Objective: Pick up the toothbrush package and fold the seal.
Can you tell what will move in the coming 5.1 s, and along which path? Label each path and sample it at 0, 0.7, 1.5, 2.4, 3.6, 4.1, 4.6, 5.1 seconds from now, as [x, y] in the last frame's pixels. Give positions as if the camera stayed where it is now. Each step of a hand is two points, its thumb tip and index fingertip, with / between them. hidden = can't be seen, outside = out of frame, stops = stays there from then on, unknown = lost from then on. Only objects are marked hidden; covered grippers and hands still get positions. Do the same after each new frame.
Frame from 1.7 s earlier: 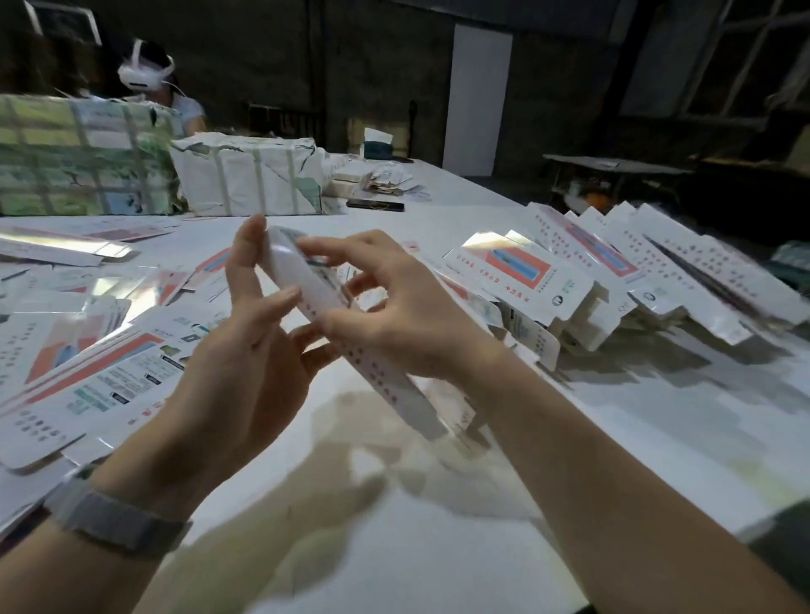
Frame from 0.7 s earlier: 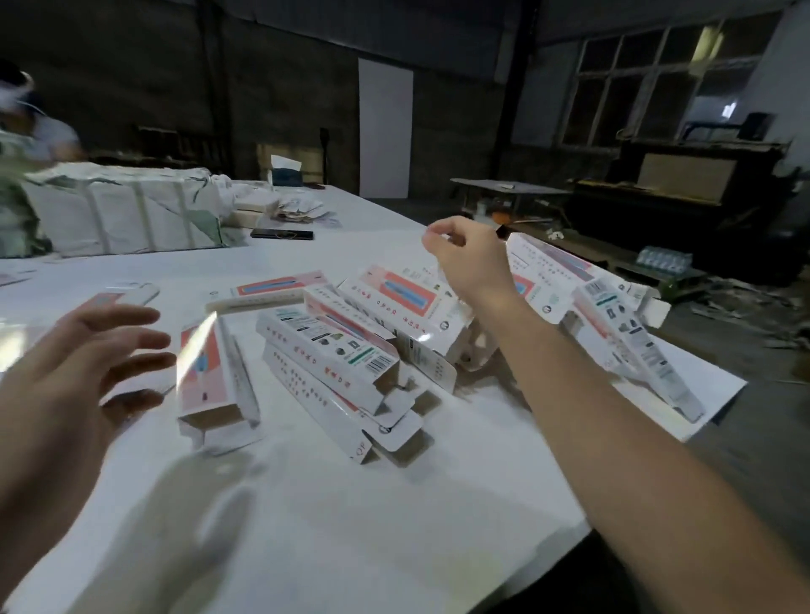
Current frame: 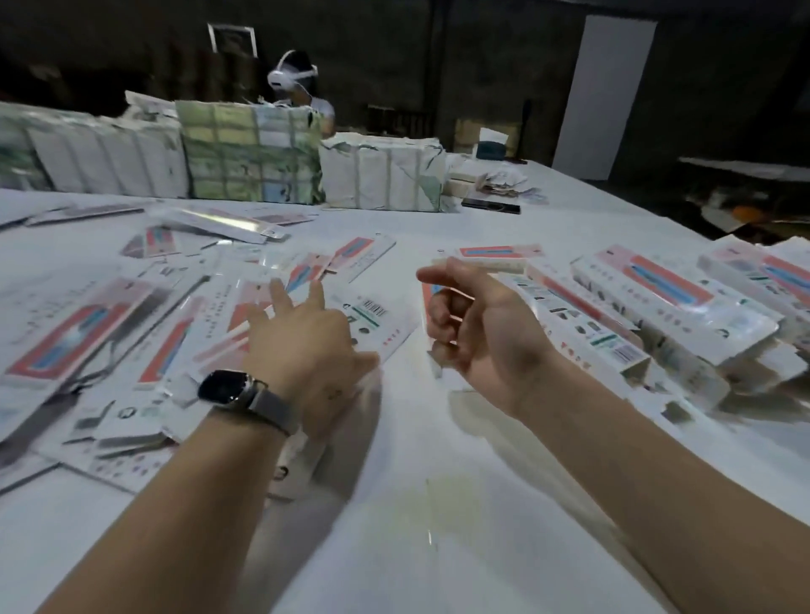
white and pink toothbrush box: [354, 332] [349, 333] [440, 309] [457, 348] [437, 380] [449, 375] [454, 372] [452, 386]
left hand: [378, 359]/[336, 355] [343, 265]/[339, 253] [425, 227]/[492, 256] [476, 286]/[476, 238] [476, 275]/[469, 260] [457, 262]/[461, 232] [468, 258]/[445, 208] [476, 267]/[475, 228]
right hand: [440, 264]/[418, 281] [460, 261]/[434, 280] [478, 267]/[487, 198] [482, 248]/[506, 192] [492, 241]/[513, 274] [489, 246]/[467, 227] [496, 251]/[514, 202] [503, 236]/[515, 263]

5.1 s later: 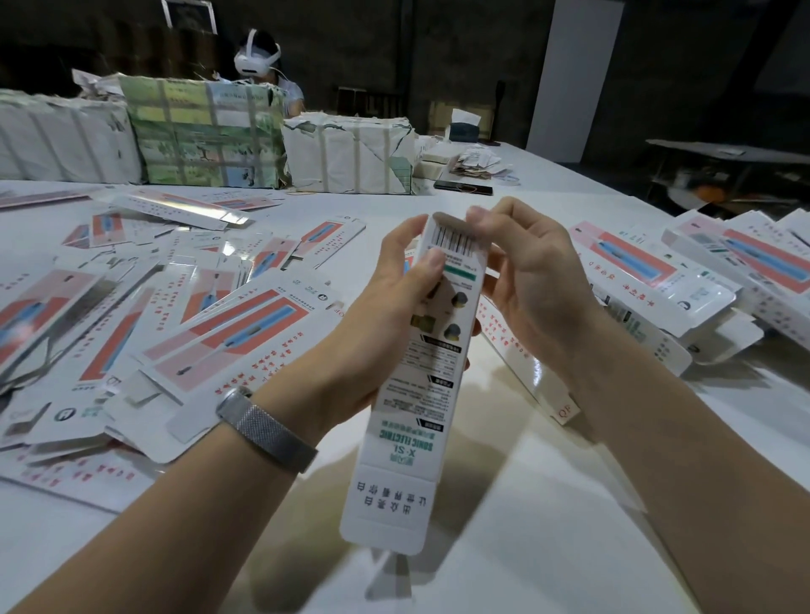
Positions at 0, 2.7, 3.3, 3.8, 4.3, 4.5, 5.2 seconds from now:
white and pink toothbrush box: [418, 370] [764, 271] stops
white and pink toothbrush box: [240, 338] hidden [406, 342] [413, 358] [428, 368] [427, 378] [439, 380]
right hand: [465, 212]/[477, 239] [640, 206]/[632, 196] [417, 239]/[426, 172] [432, 245]/[446, 229] [450, 234]/[473, 195] [441, 242]/[436, 225] [476, 219]/[455, 234]

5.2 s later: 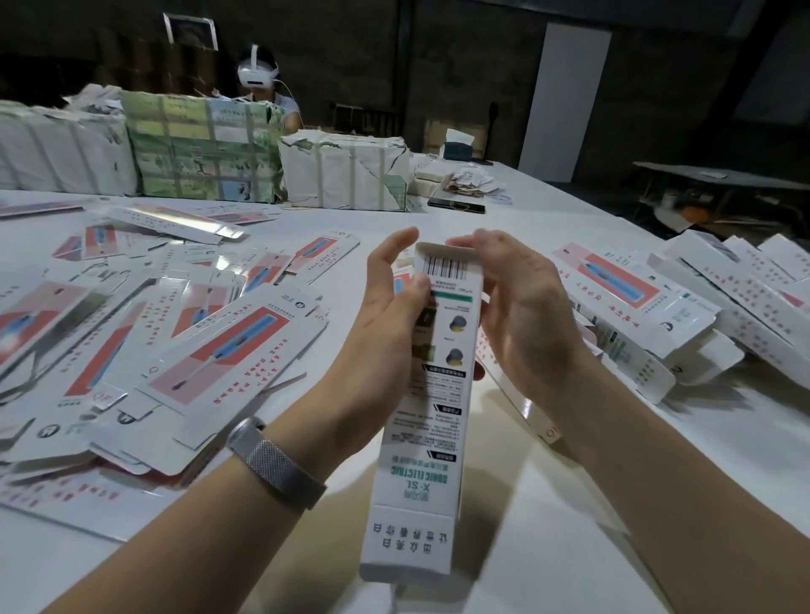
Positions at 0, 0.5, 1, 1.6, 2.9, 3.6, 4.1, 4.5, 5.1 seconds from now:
white and pink toothbrush box: [430, 399] [437, 402] [427, 404] [429, 367] [753, 278] stops
white and pink toothbrush box: [218, 354] [218, 354] [218, 354] [218, 354] hidden [270, 362] [378, 349] [389, 361] [410, 386]
left hand: [421, 265]/[426, 222] [452, 276]/[450, 216] [443, 280]/[450, 228] [417, 250]/[421, 202] [321, 375]/[305, 313] [252, 247]/[263, 169] [389, 261]/[407, 229] [377, 241]/[443, 259] [433, 294]/[464, 325]
right hand: [467, 243]/[447, 257] [468, 252]/[459, 259] [471, 252]/[454, 262] [534, 203]/[456, 202] [592, 221]/[588, 218] [404, 286]/[394, 275] [424, 269]/[435, 225] [422, 288]/[425, 238] [433, 268]/[479, 279]

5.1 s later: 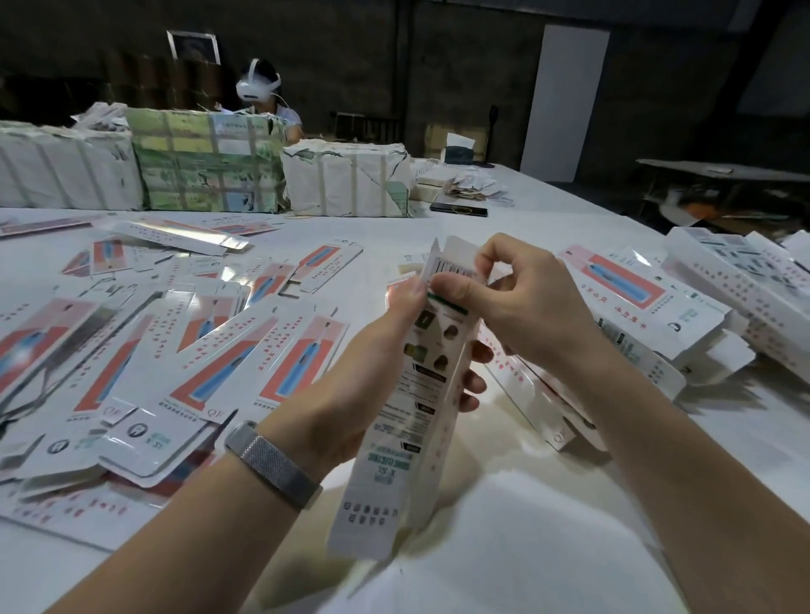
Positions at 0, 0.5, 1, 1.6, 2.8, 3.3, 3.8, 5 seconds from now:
white and pink toothbrush box: [413, 395] [422, 386] [425, 403] [439, 413] [423, 413] [434, 343] [723, 271] hidden
white and pink toothbrush box: [294, 370] [294, 370] [294, 370] [294, 370] [294, 370] [294, 370] hidden [211, 372]
left hand: [435, 301]/[467, 330] [409, 260]/[415, 224] [414, 278]/[430, 248] [419, 279]/[427, 245] [428, 278]/[438, 255] [423, 287]/[391, 171] [421, 278]/[433, 215] [266, 304]/[290, 248]
right hand: [433, 275]/[480, 284] [439, 267]/[452, 211] [440, 277]/[425, 260] [449, 280]/[473, 202] [485, 234]/[429, 259] [432, 301]/[417, 229] [641, 235]/[646, 195] [385, 307]/[379, 302]

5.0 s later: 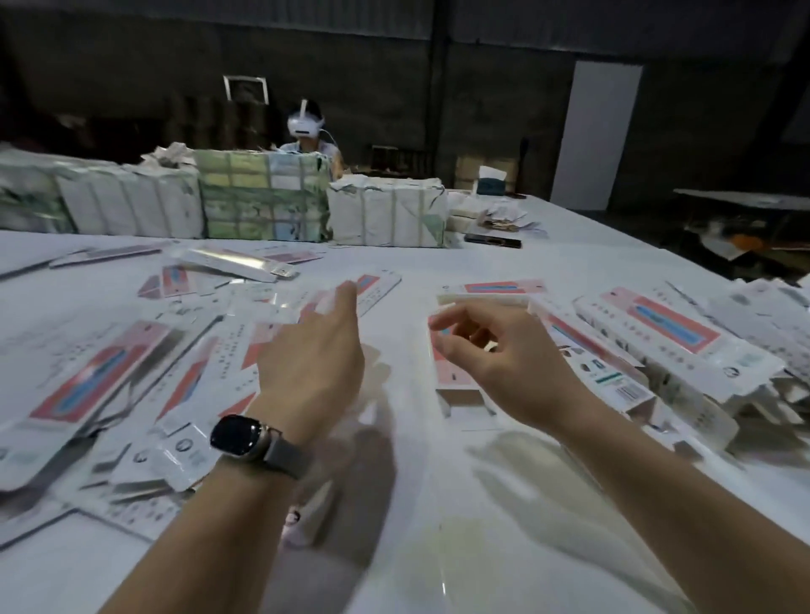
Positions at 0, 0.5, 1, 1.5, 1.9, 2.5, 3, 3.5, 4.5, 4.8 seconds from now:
white and pink toothbrush box: [272, 392] [459, 399] [476, 413] [472, 416] [467, 421] [475, 429] [492, 408] [487, 432] [491, 448] [488, 451]
left hand: [324, 332]/[346, 280] [473, 347]/[493, 289] [502, 312]/[509, 282] [498, 344]/[481, 280] [456, 301]/[537, 335] [488, 308]/[546, 358] [469, 287]/[460, 278] [451, 308]/[470, 294] [487, 329]/[503, 291] [490, 332]/[508, 295]
right hand: [435, 339]/[430, 334] [496, 309]/[509, 249] [515, 293]/[493, 257] [515, 300]/[497, 269] [488, 298]/[483, 307] [527, 260]/[522, 299] [511, 297]/[494, 269] [498, 302]/[483, 299] [508, 303]/[503, 307] [517, 302]/[503, 309]

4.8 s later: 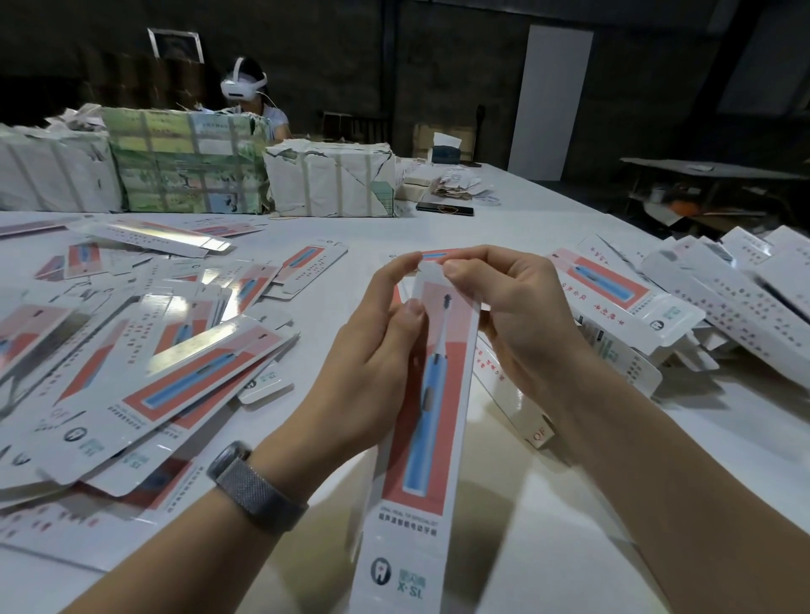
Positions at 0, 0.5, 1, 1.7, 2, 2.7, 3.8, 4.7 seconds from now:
white and pink toothbrush box: [424, 420] [409, 422] [405, 430] [398, 431] [433, 401] [698, 261] hidden hidden
white and pink toothbrush box: [181, 382] [181, 382] [181, 382] [181, 382] [181, 382] hidden [159, 402] [324, 366]
left hand: [417, 296]/[436, 255] [412, 289]/[428, 267] [415, 295]/[437, 274] [407, 293]/[430, 274] [394, 270]/[405, 251] [378, 300]/[405, 255] [294, 353]/[289, 336] [359, 244]/[421, 277]
right hand: [449, 264]/[435, 272] [465, 245]/[431, 272] [462, 253]/[438, 282] [461, 249]/[425, 268] [491, 205]/[428, 212] [674, 234]/[687, 205] [323, 286]/[314, 288] [401, 259]/[390, 218]

